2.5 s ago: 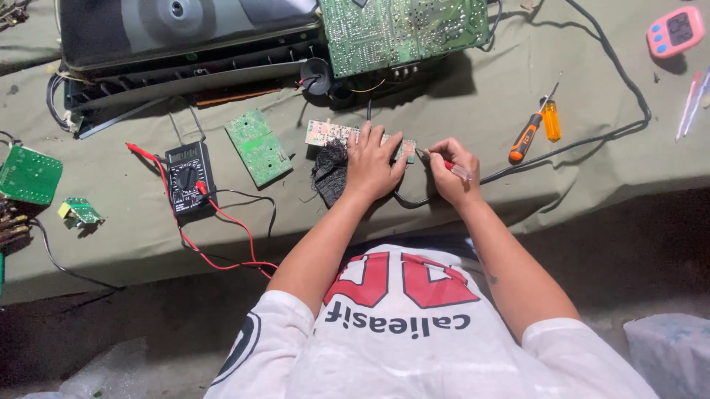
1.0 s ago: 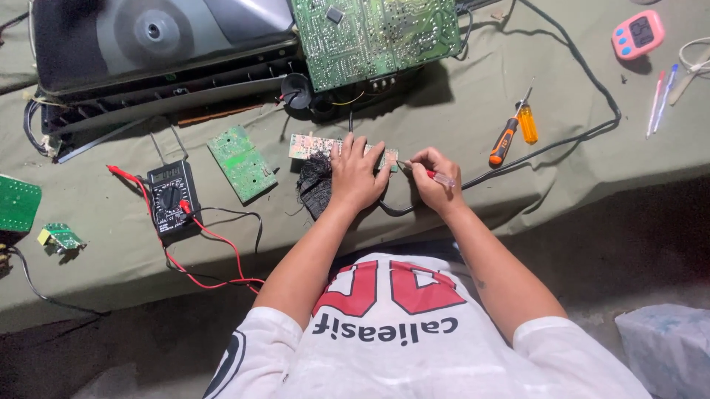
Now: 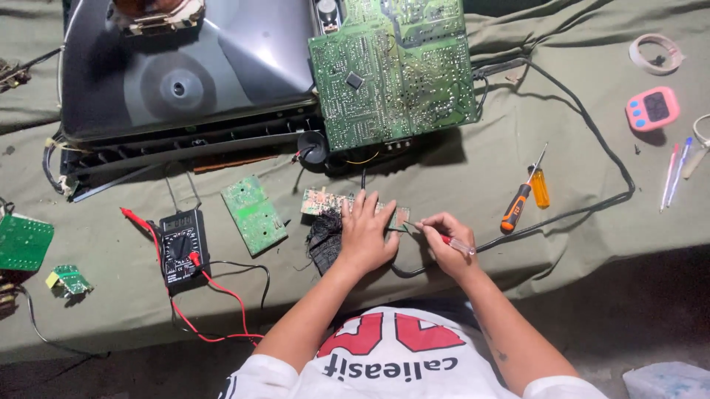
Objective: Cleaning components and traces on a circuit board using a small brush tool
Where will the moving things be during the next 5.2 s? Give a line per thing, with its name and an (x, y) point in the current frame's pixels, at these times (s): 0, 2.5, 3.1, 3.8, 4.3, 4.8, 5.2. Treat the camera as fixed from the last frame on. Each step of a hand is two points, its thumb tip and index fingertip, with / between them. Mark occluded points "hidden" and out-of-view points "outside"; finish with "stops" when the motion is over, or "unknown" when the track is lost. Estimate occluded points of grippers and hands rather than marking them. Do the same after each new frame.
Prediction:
narrow green and copper circuit board: (355, 211) (338, 212) (356, 206) (354, 209) (354, 187) stops
small tool with red and clear handle: (445, 238) hidden (436, 237) (444, 232) (449, 200) (433, 200) (430, 201)
left hand: (394, 233)/(393, 204) (465, 252)/(481, 241) (391, 230)/(385, 201) (386, 222)/(384, 197) (381, 180)/(379, 167) (383, 179)/(381, 165) (389, 188)/(383, 165)

